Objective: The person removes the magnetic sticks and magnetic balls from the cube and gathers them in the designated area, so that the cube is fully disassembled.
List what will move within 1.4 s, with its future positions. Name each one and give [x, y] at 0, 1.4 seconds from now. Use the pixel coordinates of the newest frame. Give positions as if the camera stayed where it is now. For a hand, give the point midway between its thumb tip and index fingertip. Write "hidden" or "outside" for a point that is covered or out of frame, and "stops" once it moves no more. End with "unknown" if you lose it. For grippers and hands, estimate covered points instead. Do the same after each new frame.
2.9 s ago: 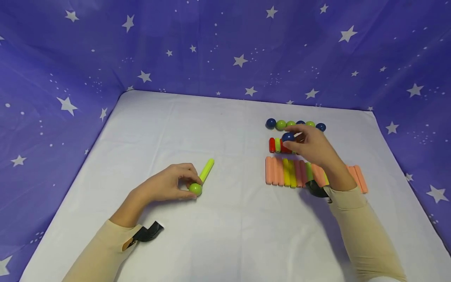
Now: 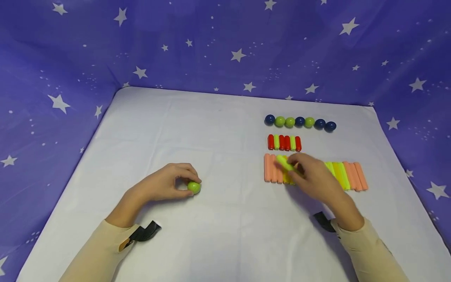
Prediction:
long lime green magnetic stick: [286, 164] [365, 173]
green magnetic ball: [194, 187] [235, 135]
left hand: [195, 191] [233, 139]
right hand: [288, 170] [376, 166]

